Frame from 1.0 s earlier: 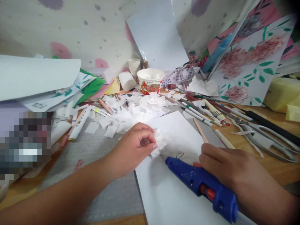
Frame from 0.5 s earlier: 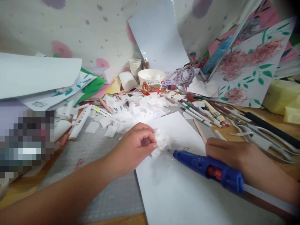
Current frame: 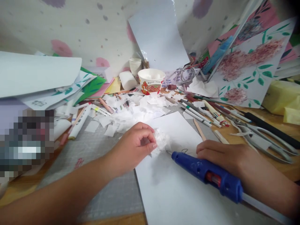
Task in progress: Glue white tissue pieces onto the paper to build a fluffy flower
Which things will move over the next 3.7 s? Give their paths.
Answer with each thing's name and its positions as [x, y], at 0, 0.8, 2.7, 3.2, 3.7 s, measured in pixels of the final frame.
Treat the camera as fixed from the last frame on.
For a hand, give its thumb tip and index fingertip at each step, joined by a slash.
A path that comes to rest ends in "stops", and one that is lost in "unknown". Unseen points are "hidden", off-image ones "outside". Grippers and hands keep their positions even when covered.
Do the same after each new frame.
blue hot glue gun: [216, 170] [227, 171] [236, 129] outside [290, 127]
left hand: [156, 143]/[154, 149] [155, 143]/[154, 149] [151, 138]/[149, 142] [142, 128]/[138, 134] [137, 127]/[135, 132]

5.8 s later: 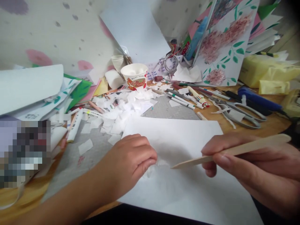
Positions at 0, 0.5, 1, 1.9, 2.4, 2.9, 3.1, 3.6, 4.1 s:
wooden craft stick: [231, 152] [195, 164] [195, 168] [199, 167] [205, 155] [211, 143] [214, 148] [197, 161] [163, 177]
small white tissue piece: hidden hidden hidden hidden [114, 132] [126, 126] [155, 151] [156, 158] [155, 160]
left hand: [155, 158]/[154, 167] [152, 159]/[150, 169] [151, 163]/[149, 173] [136, 145]/[139, 151] [112, 136]/[117, 131] [126, 128]/[126, 132] [148, 152]/[149, 160] [148, 161]/[149, 170] [150, 158]/[158, 160]
right hand: [214, 156]/[207, 164] [182, 165]/[177, 172] [181, 168]/[176, 176] [186, 169]/[181, 169] unknown

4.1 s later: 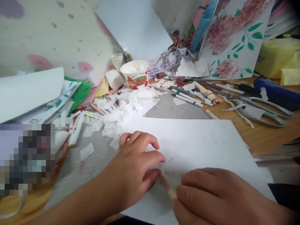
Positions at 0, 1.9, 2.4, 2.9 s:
wooden craft stick: [170, 189] hidden hidden [244, 173]
small white tissue piece: hidden [122, 131] [117, 128] [157, 165]
left hand: [154, 164]/[163, 166] [118, 132]/[126, 130] [116, 126]/[118, 129] [147, 158]/[149, 163]

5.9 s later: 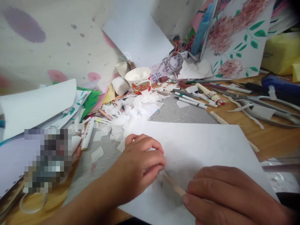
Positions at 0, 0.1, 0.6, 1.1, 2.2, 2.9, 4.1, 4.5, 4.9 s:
wooden craft stick: [177, 188] [178, 188] [208, 176] [207, 165] [211, 162] [230, 157] [221, 153] [229, 151] [224, 152]
small white tissue piece: [168, 166] [168, 166] [159, 170] [153, 169] [161, 165] [170, 161] [172, 156] [172, 158] [170, 163]
left hand: [158, 161]/[163, 170] [156, 162]/[162, 173] [153, 162]/[155, 172] [155, 168]/[159, 172] [160, 169]/[163, 166] [170, 158]/[167, 161] [167, 154]/[168, 159] [164, 151]/[172, 153] [163, 156]/[169, 158]
right hand: [201, 220]/[187, 204] [206, 215]/[190, 202] [190, 174]/[184, 182] [192, 161]/[192, 178] [197, 159]/[194, 174] [211, 153]/[209, 172] [207, 150]/[206, 167] [214, 150]/[209, 166] [214, 150]/[205, 160]

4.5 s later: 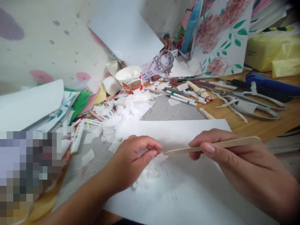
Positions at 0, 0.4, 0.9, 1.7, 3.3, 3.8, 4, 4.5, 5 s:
wooden craft stick: [212, 146] [208, 147] [207, 150] [188, 151] [245, 142] [238, 145] [228, 143] [210, 124] [245, 92]
small white tissue piece: [162, 156] [160, 162] [162, 159] [156, 163] hidden hidden hidden hidden hidden
left hand: [154, 149]/[162, 151] [153, 154]/[159, 156] [159, 152]/[159, 157] [149, 158]/[152, 163] unknown
right hand: [198, 146]/[195, 161] [199, 146]/[191, 156] [191, 149]/[190, 164] [177, 147]/[180, 165] [228, 106]/[231, 133] [224, 122]/[227, 144] [219, 132]/[216, 147] [207, 108]/[193, 126] [240, 75]/[228, 97]

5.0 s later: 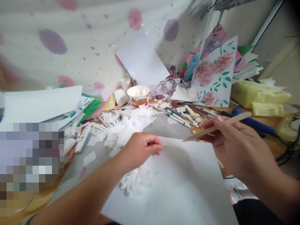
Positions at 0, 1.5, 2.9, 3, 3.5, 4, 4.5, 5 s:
wooden craft stick: [217, 127] [201, 143] [165, 156] [171, 151] [202, 139] [201, 144] [181, 157] [178, 159]
small white tissue piece: hidden hidden hidden hidden [133, 125] [131, 127] [154, 171] [151, 174]
left hand: [160, 147]/[161, 152] [146, 137]/[147, 140] [147, 166]/[148, 172] [148, 164]/[149, 169] [131, 126]/[134, 123] [131, 126]/[134, 128] [151, 166]/[153, 173] [154, 187]/[156, 172]
right hand: [214, 116]/[208, 128] [200, 134]/[187, 144] [159, 153]/[159, 164] [166, 143]/[165, 154] [201, 130]/[193, 138] [199, 133]/[191, 144] [175, 150]/[173, 163] [170, 154]/[172, 170]

